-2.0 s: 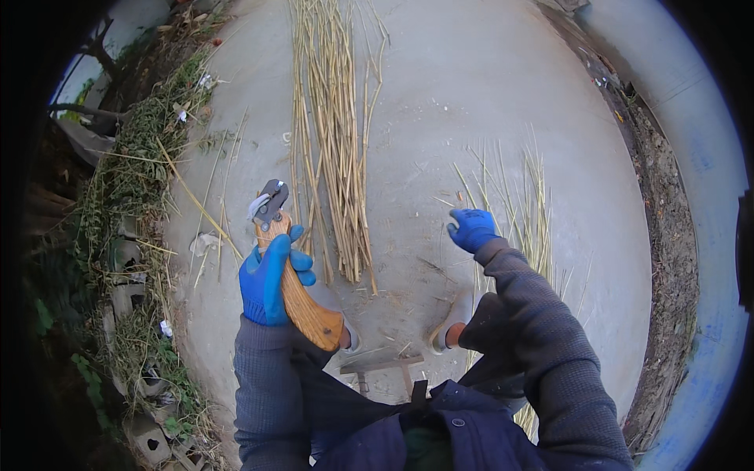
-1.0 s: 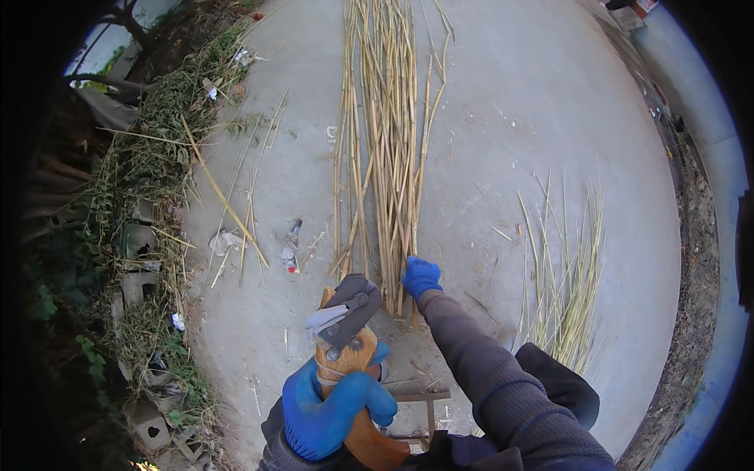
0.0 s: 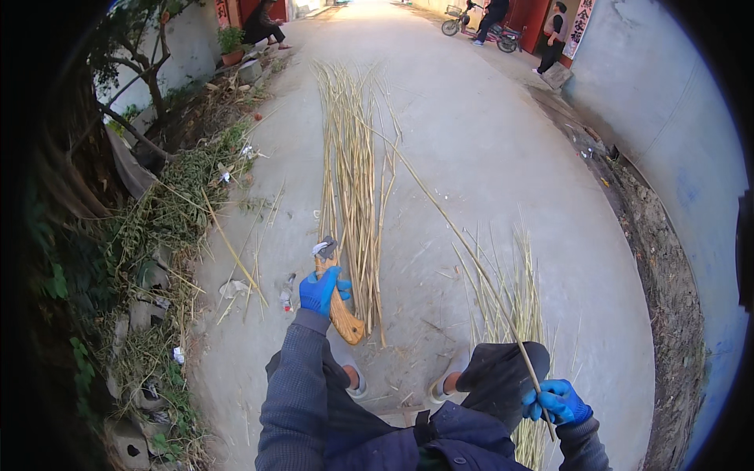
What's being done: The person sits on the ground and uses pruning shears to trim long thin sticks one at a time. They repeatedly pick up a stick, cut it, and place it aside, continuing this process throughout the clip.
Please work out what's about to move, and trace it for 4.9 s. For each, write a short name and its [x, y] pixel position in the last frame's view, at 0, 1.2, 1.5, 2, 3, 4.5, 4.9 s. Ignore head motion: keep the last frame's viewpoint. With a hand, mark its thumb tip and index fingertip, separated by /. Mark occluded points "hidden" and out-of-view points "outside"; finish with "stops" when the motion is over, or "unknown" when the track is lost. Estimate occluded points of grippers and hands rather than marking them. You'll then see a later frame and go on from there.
wooden-handled cutting tool: [332, 288] [416, 425] [411, 420] [408, 422] [419, 371] [332, 269] [393, 321]
long thin stick: [456, 230] [542, 292] [536, 304] [532, 300] [500, 255] [584, 368] [484, 316]
left hand: [333, 268]/[337, 270] [428, 436]/[423, 428] [427, 434]/[420, 425] [420, 432]/[410, 418] [431, 371]/[428, 361] [337, 246]/[338, 244] [395, 296]/[396, 293]
right hand: [541, 393]/[527, 399] [480, 345]/[477, 348] [455, 374]/[452, 372] [463, 354]/[458, 358] [442, 385]/[442, 359] [508, 440]/[506, 421] [459, 384]/[459, 377]

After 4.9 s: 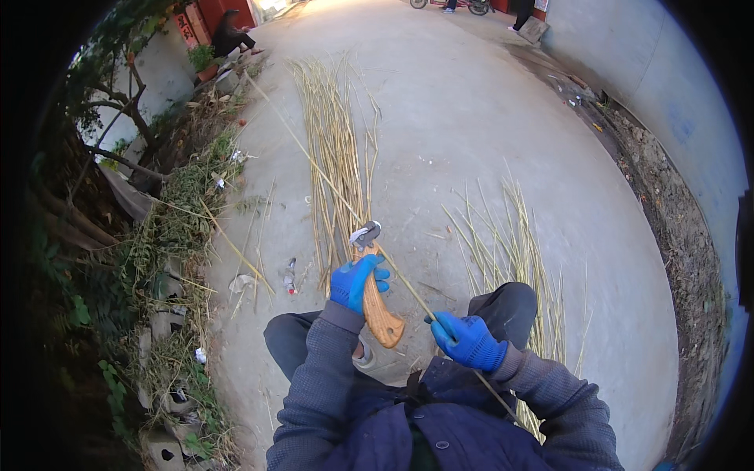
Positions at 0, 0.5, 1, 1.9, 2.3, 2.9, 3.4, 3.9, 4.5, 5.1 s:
wooden-handled cutting tool: [369, 279] [336, 267] [282, 258] [294, 262] [304, 259] [308, 258] [308, 261] [320, 265] [314, 264] [320, 261]
long thin stick: [368, 232] [345, 245] [338, 277] [565, 324] hidden hidden hidden hidden hidden hidden
shorter thick stick: hidden hidden hidden hidden hidden [350, 189] [355, 193] [357, 191] [366, 192] [355, 165]
left hand: [366, 254]/[370, 253] [334, 246]/[339, 244] [277, 240]/[281, 238] [290, 240]/[295, 235] [305, 236]/[310, 232] [309, 243]/[317, 245] [316, 258]/[320, 263] [323, 261]/[331, 262] [322, 265]/[328, 265] [323, 252]/[330, 254]
right hand: [438, 334]/[438, 327] [470, 358]/[464, 337] [501, 368]/[497, 361] [599, 395]/[599, 396] [609, 463]/[616, 460] [428, 262]/[434, 260] [381, 287]/[387, 285] [398, 281]/[402, 277] [400, 275]/[409, 276] [401, 238]/[395, 243]

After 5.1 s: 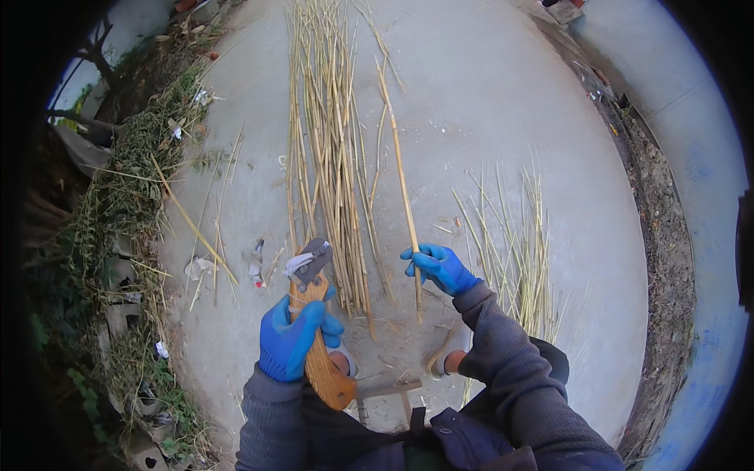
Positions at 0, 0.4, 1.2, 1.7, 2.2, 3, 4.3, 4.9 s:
wooden-handled cutting tool: [311, 318] [392, 399] [417, 438] [422, 449] [423, 456] [420, 456] [430, 409] [307, 335]
shorter thick stick: [404, 188] [640, 269] [655, 351] [623, 402] [609, 410] [551, 341] [599, 403] hidden
left hand: [316, 306]/[324, 301] [409, 403]/[408, 388] [432, 445]/[423, 430] [439, 458]/[428, 441] [439, 466]/[431, 453] [438, 464]/[426, 449] [457, 413]/[457, 396] [317, 317]/[337, 301]
right hand: [418, 257]/[406, 257] [524, 297]/[504, 276] [500, 356]/[502, 347] [492, 382]/[491, 369] [504, 387]/[491, 375] [636, 267]/[597, 266] [474, 410]/[477, 375] [516, 451]/[518, 432]

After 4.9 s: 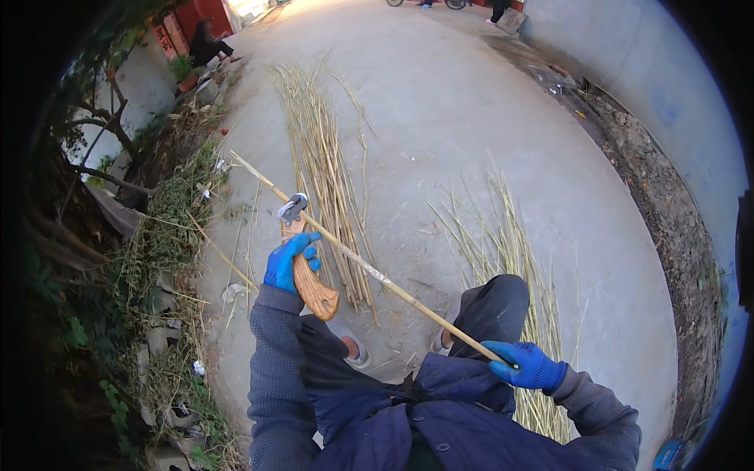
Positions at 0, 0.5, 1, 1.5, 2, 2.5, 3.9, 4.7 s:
wooden-handled cutting tool: [299, 256] [290, 268] [313, 270] [344, 271] [340, 267] [390, 302] [310, 272] [318, 270]
shorter thick stick: [368, 268] [376, 298] [502, 275] [528, 348] [551, 451] hidden hidden hidden
long thin stick: hidden hidden hidden hidden hidden hidden [361, 229] [434, 157]
left hand: [303, 238]/[316, 237] [289, 250]/[300, 246] [320, 257]/[327, 253] [355, 260]/[357, 258] [357, 255]/[356, 251] [399, 305]/[400, 299] [312, 274]/[319, 272] [320, 253]/[325, 253]
right hand: [491, 366]/[485, 345] [447, 366]/[450, 359] [543, 346]/[545, 332] [541, 388]/[541, 386] outside [537, 317]/[548, 296] [377, 278]/[384, 272] [561, 243]/[565, 245]

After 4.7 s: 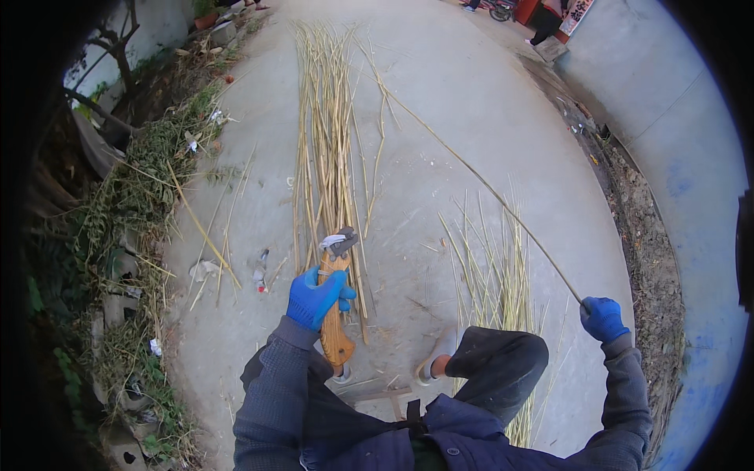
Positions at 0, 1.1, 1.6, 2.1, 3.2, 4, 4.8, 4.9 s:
wooden-handled cutting tool: [332, 292] [365, 363] [399, 425] [399, 416] [414, 382] [428, 297] [377, 270] [406, 294]
long thin stick: [483, 183] [516, 206] [474, 190] [461, 209] [407, 186] [403, 232] [370, 240] [388, 240]
left hand: [340, 273]/[342, 271] [382, 353]/[383, 348] [419, 432]/[412, 424] [414, 426]/[401, 415] [426, 381]/[426, 373] [444, 269]/[437, 264] [384, 243]/[384, 244] [415, 268]/[414, 268]
right hand: [584, 309]/[585, 311] [537, 327]/[520, 332] [490, 290]/[473, 293] [472, 319]/[469, 324] [457, 374]/[441, 362] [502, 391]/[492, 380] [515, 429]/[502, 417] [503, 399]/[492, 387]

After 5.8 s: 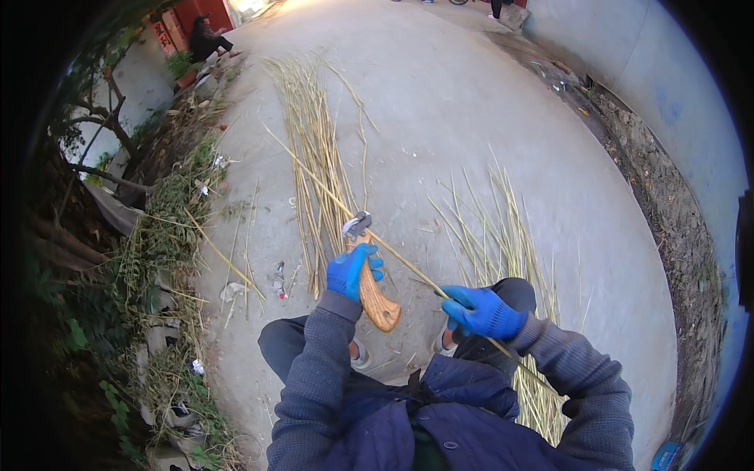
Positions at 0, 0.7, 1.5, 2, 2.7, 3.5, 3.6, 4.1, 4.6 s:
wooden-handled cutting tool: [365, 268] [227, 250] [271, 264] [306, 260] [315, 257] [318, 265] [319, 266] [358, 330] [374, 380]
long thin stick: [389, 248] [391, 264] [598, 330] hidden hidden hidden hidden hidden hidden
slender pale stick: hidden hidden [358, 213] [358, 213] [362, 200] [470, 160] [481, 146] [453, 156] [425, 181]
left hand: [362, 247]/[368, 247] [220, 236]/[224, 235] [266, 241]/[273, 238] [301, 239]/[311, 242] [316, 250]/[326, 260] [315, 244]/[323, 247] [316, 245]/[323, 248] [372, 323]/[374, 320] [390, 386]/[381, 381]
right hand: [452, 312]/[445, 301] [613, 369]/[613, 366] [610, 470]/[613, 468] [505, 252]/[509, 248] [404, 271]/[407, 270] [619, 295]/[620, 299] [620, 308]/[622, 312] [461, 261]/[452, 265] [419, 253]/[415, 259]

